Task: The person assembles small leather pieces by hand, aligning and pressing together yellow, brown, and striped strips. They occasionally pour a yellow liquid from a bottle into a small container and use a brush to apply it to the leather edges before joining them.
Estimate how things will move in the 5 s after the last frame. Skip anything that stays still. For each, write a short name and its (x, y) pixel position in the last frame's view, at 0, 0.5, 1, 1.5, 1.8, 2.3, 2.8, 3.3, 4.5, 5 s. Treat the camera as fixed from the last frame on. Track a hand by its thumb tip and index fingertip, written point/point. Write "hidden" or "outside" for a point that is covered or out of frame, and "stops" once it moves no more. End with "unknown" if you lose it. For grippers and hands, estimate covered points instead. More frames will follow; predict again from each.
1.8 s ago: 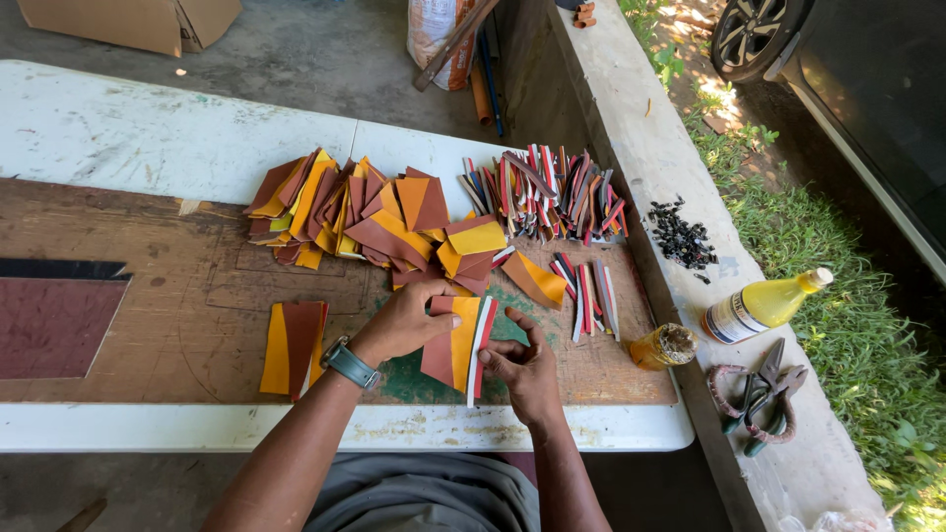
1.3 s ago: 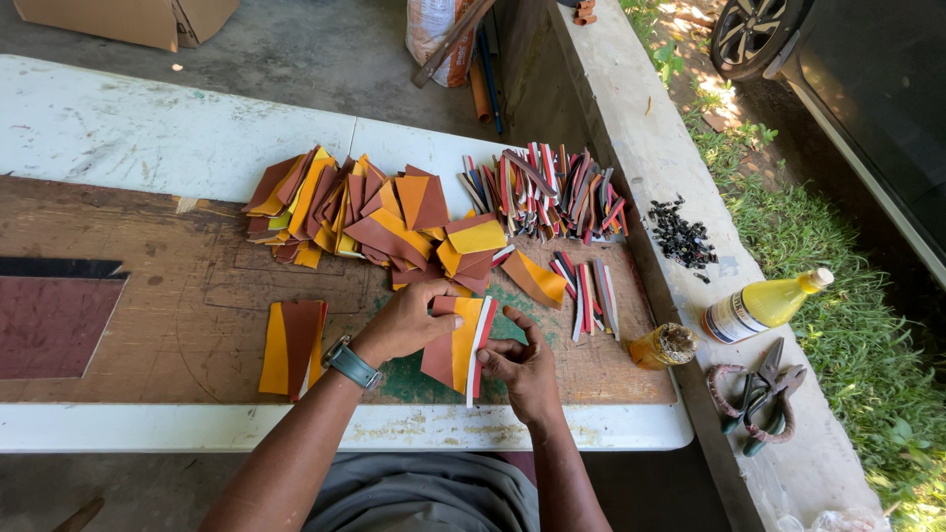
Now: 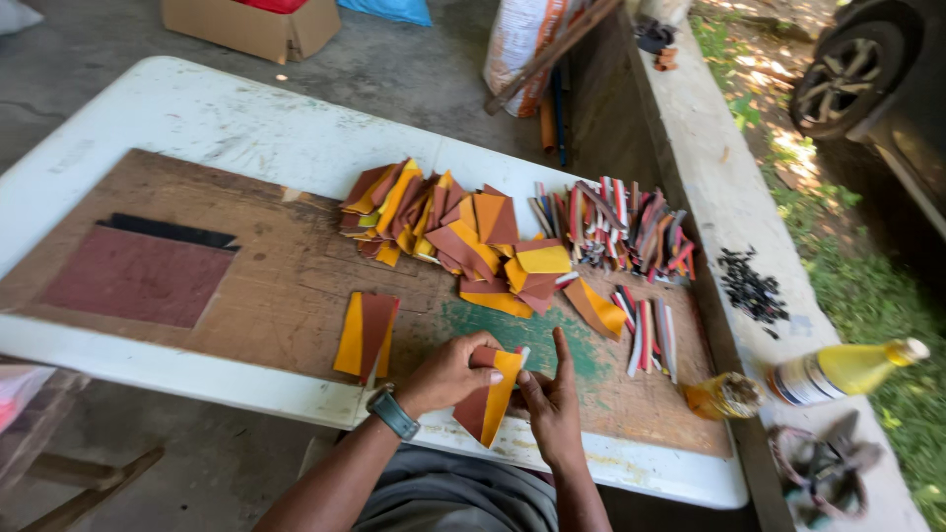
brown and yellow leather piece: (491, 392) (354, 326) stops
red and white leather strip: (516, 377) (374, 332) stops
brown and orange leather piece: (594, 307) (594, 307) (594, 307) (594, 307) (597, 311) (553, 327) (526, 340) (531, 343) (527, 342) (519, 340)
red and cream leather strip: (646, 335) (646, 335) (646, 335) (646, 335) (646, 335) (648, 319) (561, 342) (569, 349) (554, 348) (548, 348)
left hand: (503, 377)/(501, 357) (366, 311)/(362, 290) (456, 374)/(454, 361) (622, 432)/(616, 424) (587, 322)/(585, 308) (542, 335)/(544, 326) (519, 350)/(505, 311) (540, 363)/(542, 349) (522, 365)/(536, 323) (524, 369)/(537, 319)
right hand: (524, 373)/(561, 331) (516, 381)/(556, 343) (536, 383)/(561, 350) (575, 381)/(606, 357) (619, 368)/(657, 348) (637, 343)/(680, 314) (567, 363)/(592, 332) (561, 363)/(580, 335) (546, 368)/(589, 320) (542, 368)/(584, 319)

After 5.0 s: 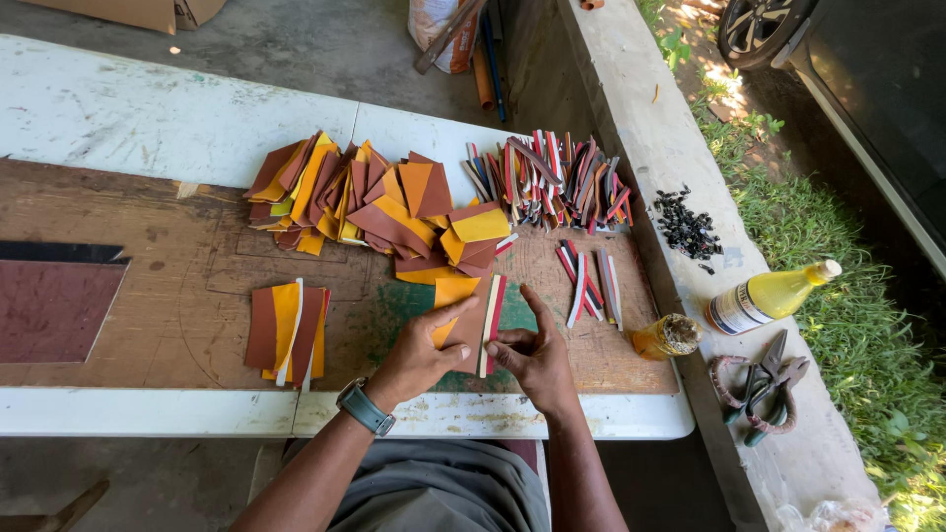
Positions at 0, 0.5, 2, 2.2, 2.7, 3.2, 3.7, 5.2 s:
brown and orange leather piece: (460, 322) (462, 327) (443, 330) (447, 336) (450, 341) (431, 336) (443, 328) (536, 283)
red and cream leather strip: (491, 325) (491, 330) (521, 319) (539, 333) (503, 342) (494, 342) stops
grey and brown leather strip: (605, 285) (605, 285) (605, 285) (605, 285) (605, 285) (605, 285) (564, 268) (566, 290)
grey and red leather strip: (578, 290) (578, 290) (578, 290) (578, 290) (578, 290) (574, 286) (523, 326) (523, 326)
red and black leather strip: (581, 279) (581, 279) (581, 279) (581, 279) (581, 279) (569, 262) (515, 269) (515, 269)
left hand: (469, 351)/(475, 297) (466, 356)/(476, 299) (443, 353)/(460, 303) (443, 358)/(461, 308) (449, 361)/(464, 312) (437, 356)/(446, 312) (449, 347)/(460, 305) (550, 285)/(547, 287)
right hand: (488, 347)/(526, 289) (486, 352)/(523, 293) (536, 339)/(570, 287) (542, 338)/(568, 291) (508, 341)/(539, 279) (570, 281)/(604, 247) (562, 299)/(589, 262) (553, 315)/(578, 277)

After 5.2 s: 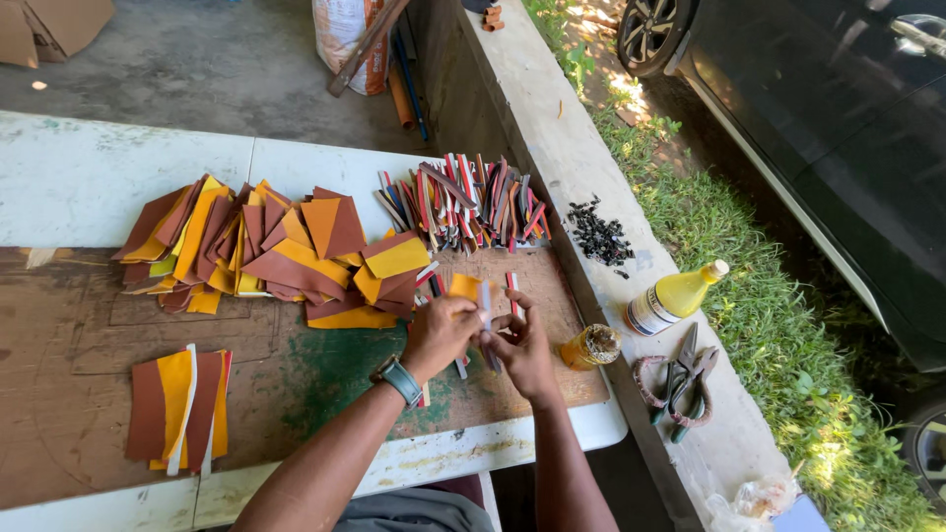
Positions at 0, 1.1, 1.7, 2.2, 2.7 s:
brown and orange leather piece: (464, 306) (375, 360) (371, 362) (373, 361) (373, 379)
grey and brown leather strip: (485, 318) (337, 401) (345, 392) (335, 407) (335, 443)
left hand: (476, 308)/(475, 309) (379, 379)/(390, 325) (380, 380)/(388, 321) (379, 381)/(387, 320) (391, 389)/(394, 341)
right hand: (483, 338)/(505, 296) (422, 334)/(448, 273) (421, 329)/(447, 273) (419, 330)/(445, 274) (410, 340)/(425, 289)

